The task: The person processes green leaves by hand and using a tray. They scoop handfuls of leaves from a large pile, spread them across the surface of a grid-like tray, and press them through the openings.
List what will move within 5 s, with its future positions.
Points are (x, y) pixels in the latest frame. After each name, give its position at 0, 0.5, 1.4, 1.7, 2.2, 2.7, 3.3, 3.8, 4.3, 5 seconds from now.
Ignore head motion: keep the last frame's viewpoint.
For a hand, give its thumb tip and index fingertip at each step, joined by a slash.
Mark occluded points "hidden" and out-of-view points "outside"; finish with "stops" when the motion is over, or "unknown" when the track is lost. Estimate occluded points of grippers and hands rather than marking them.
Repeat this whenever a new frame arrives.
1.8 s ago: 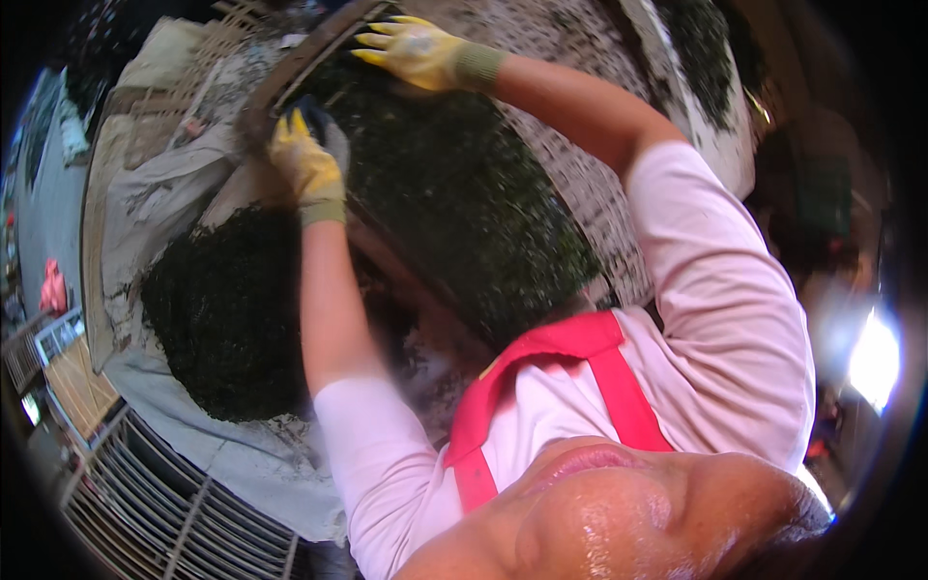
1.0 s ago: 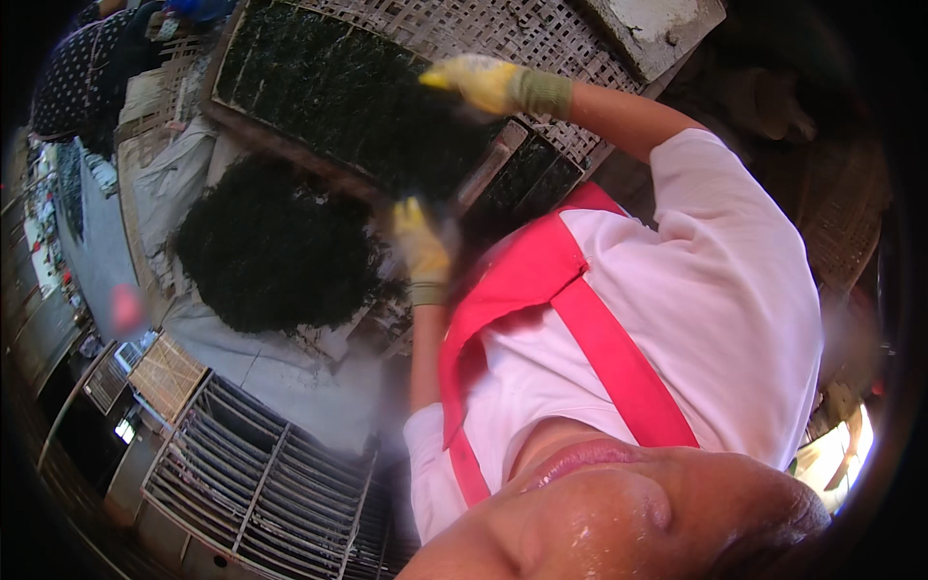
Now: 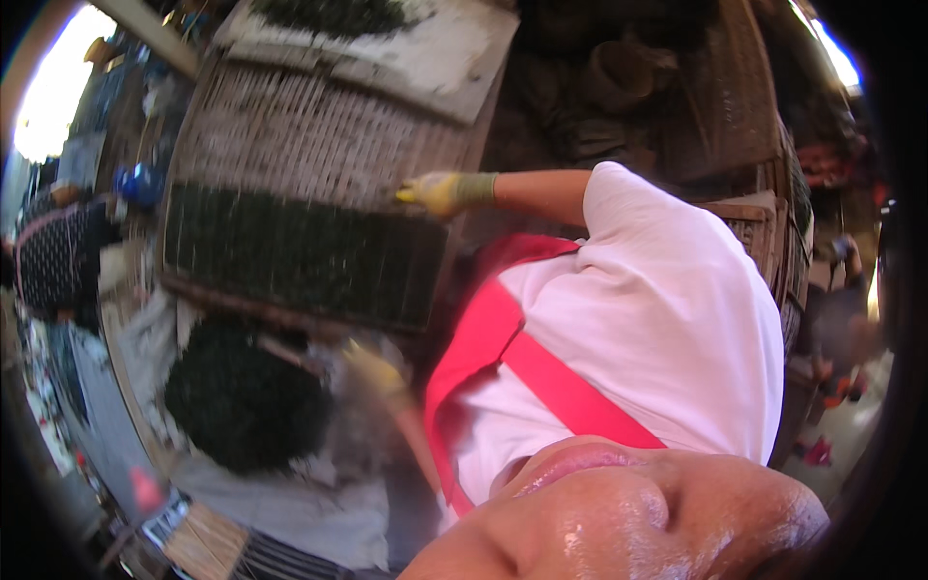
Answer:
white cutting board: (377, 41) (388, 15) outside outside (409, 18) stops
ladder-like grid frame: (297, 254) (297, 254) (297, 254) (297, 254) (297, 254) (301, 253) (315, 244) (297, 260) (302, 260) (285, 231)
left hand: (367, 343)/(348, 335) (403, 251)/(392, 248) (455, 81)/(455, 83) (455, 86)/(454, 85) (447, 251)/(432, 245) (423, 330)/(410, 322) (428, 311)/(418, 305) (384, 338)/(366, 335) (357, 339)/(352, 331) (419, 288)/(403, 277)
right hand: (430, 208)/(403, 195) (443, 63)/(442, 40) outside outside (281, 126)/(248, 116) (176, 197)/(169, 199) (416, 221)/(406, 212) (410, 232)/(410, 228) (384, 208)/(387, 220) (380, 140)/(371, 145)

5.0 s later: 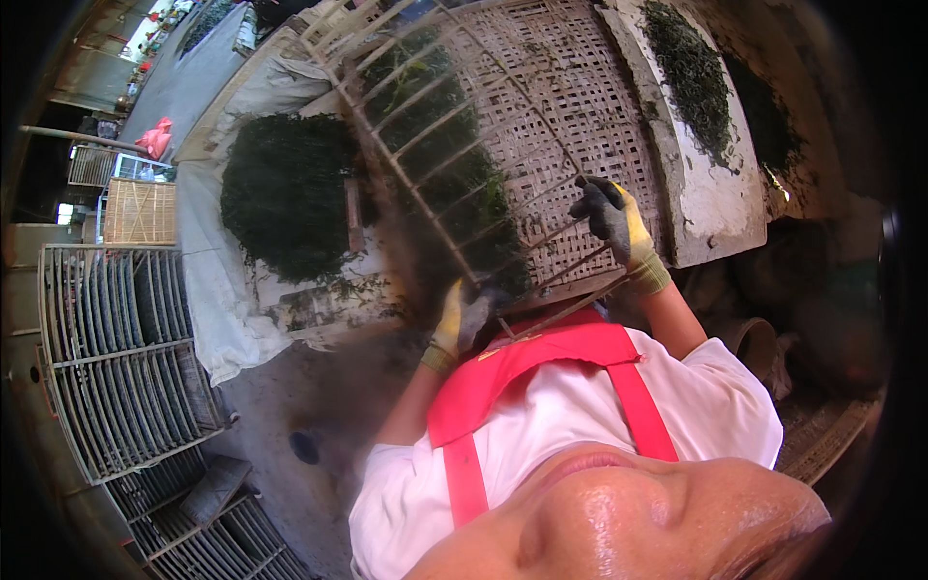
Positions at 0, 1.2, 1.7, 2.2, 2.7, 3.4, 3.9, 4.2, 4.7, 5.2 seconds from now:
ladder-like grid frame: (461, 152) (547, 182) (539, 166) (539, 166) (512, 159) (543, 116) (538, 142) (536, 156) (523, 151) (508, 155)
left hand: (489, 297)/(489, 277) (519, 278)/(527, 269) (459, 232)/(477, 224) (421, 236)/(425, 258) (467, 296)/(450, 268) (474, 183)/(481, 162) (583, 243)/(577, 221) (553, 253)/(554, 226) (553, 252)/(550, 231) (555, 249)/(554, 234)
right hand: (592, 189)/(581, 182) (562, 177)/(555, 165) (499, 227)/(488, 195) (462, 206)/(451, 179) (509, 77)/(504, 68) (465, 193)/(449, 175) (629, 129)/(626, 123) (684, 134)/(682, 124) (613, 82)/(612, 74) (606, 3)/outside

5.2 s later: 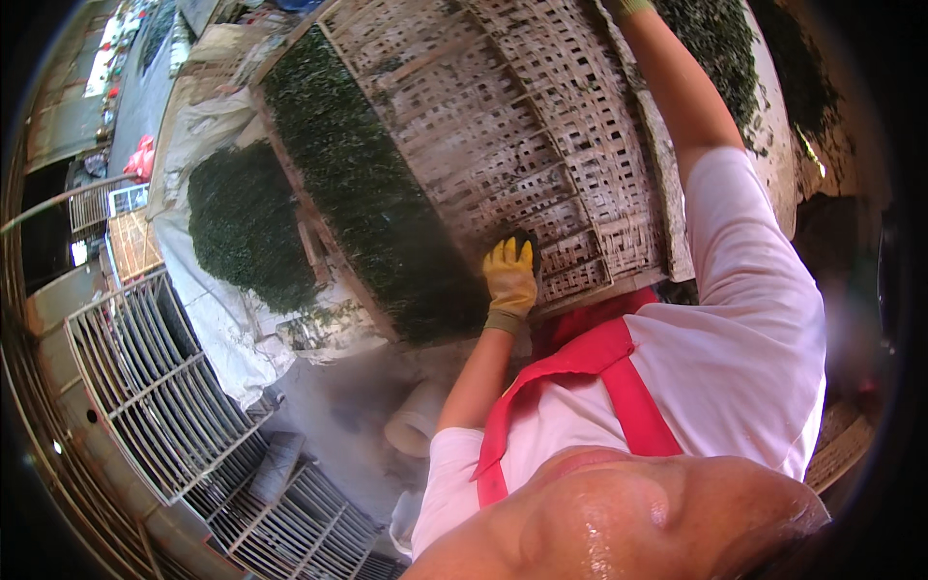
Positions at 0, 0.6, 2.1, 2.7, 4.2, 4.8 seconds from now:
cleaver-like knife: (312, 249) (312, 249) (312, 249) hidden hidden (467, 179)
white cutting board: (725, 101) (725, 101) (725, 114) (628, 121) (526, 148) (498, 121)
ladder-like grid frame: (464, 145) (477, 138) (664, 75) stops
left hand: (530, 254)/(529, 236) (529, 254)/(528, 234) (620, 227)/(637, 233) (526, 314)/(539, 306) (413, 213)/(402, 198) (424, 254)/(400, 220)
right hand: outside (477, 5)/(463, 0) (809, 149)/(795, 128) (766, 137)/(746, 121) (616, 180)/(613, 140) (474, 213)/(429, 193)

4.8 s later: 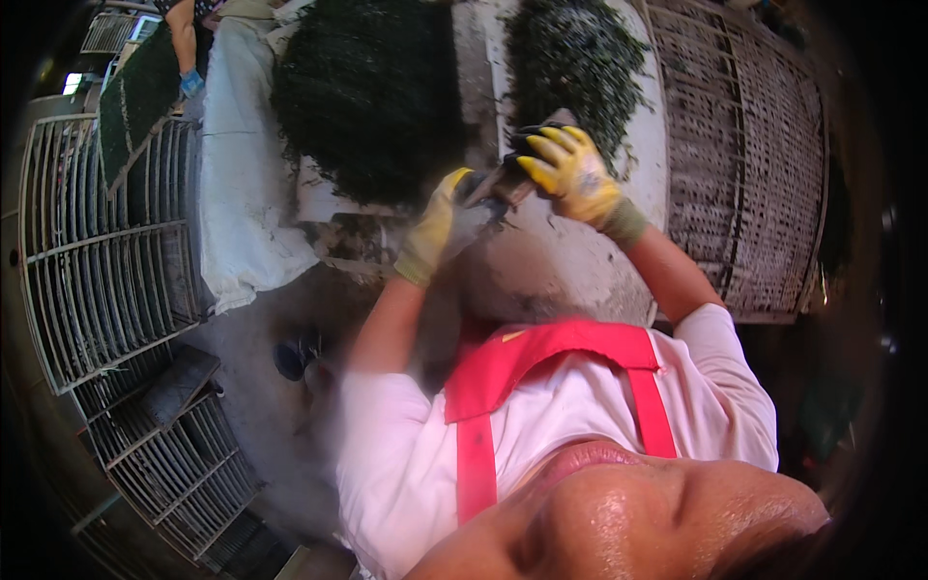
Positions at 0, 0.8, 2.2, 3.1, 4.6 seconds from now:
cleaver-like knife: (519, 162) (516, 29) stops
bunch of long green strands: hidden (339, 110) (210, 130) (254, 145) (235, 128)
left hand: (480, 200)/(472, 165) (313, 113)/(309, 101) (191, 155)/(192, 133) (200, 191)/(192, 164) (238, 134)/(251, 123)
right hand: (546, 183)/(523, 152) (357, 83)/(355, 64) (398, 141)/(379, 109) (347, 148)/(342, 116) (169, 50)/(174, 32)

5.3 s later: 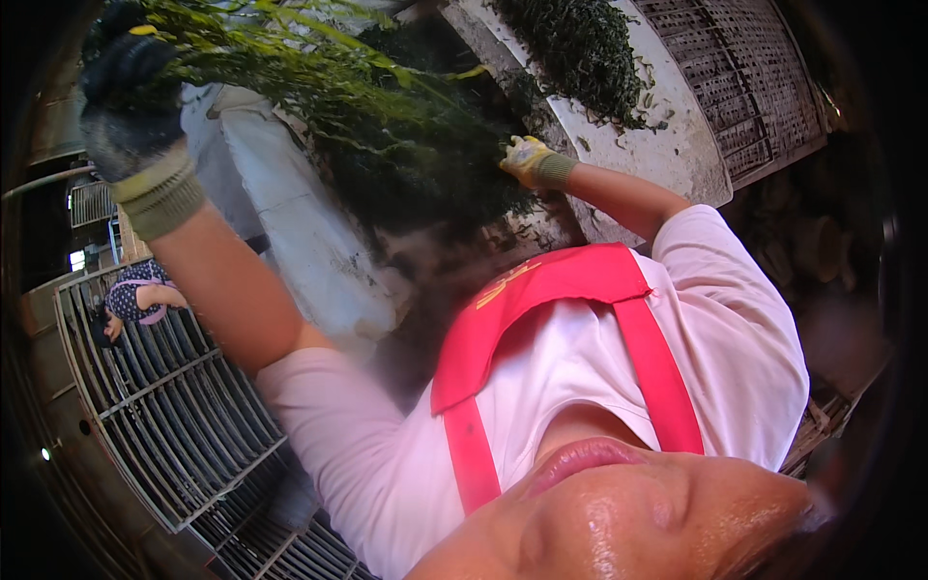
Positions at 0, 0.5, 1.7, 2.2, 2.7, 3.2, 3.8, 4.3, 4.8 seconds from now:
bunch of long green strands: (283, 65) (403, 109) (731, 123) (768, 151) (712, 168) (708, 168) (687, 178) (714, 162) (700, 171)
left hand: (98, 67)/(118, 18) (423, 168)/(438, 171) (666, 124)/(671, 114) (722, 178)/(719, 168) (675, 191)/(669, 184) (690, 201)/(693, 185) (523, 105)/(508, 96) (707, 164)/(712, 148) (685, 200)/(685, 186)
right hand: (513, 175)/(491, 159) (379, 41)/(341, 56) (747, 100)/(716, 79) (788, 129)/(773, 117) (734, 167)/(718, 151) (728, 173)/(714, 161) (717, 162)/(706, 156) (723, 170)/(716, 144) (719, 178)/(703, 163)

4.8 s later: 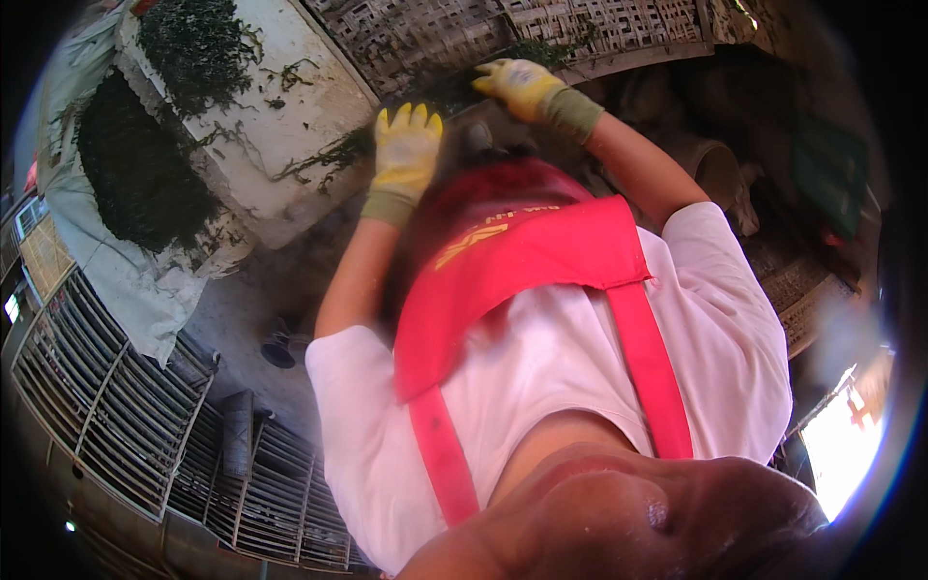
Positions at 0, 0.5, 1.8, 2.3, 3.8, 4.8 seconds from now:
bunch of long green strands: (452, 96) (451, 93) (418, 112) (427, 111) (416, 103) (433, 98)
left hand: (429, 138)/(435, 118) (428, 147)/(430, 123) (377, 155)/(356, 124) (417, 167)/(418, 149) (333, 103)/(333, 97) (409, 163)/(401, 134)
right hand: (500, 98)/(469, 82) (501, 74)/(481, 55) (465, 127)/(431, 102) (455, 102)/(432, 89) (423, 94)/(393, 70) (454, 101)/(432, 82)

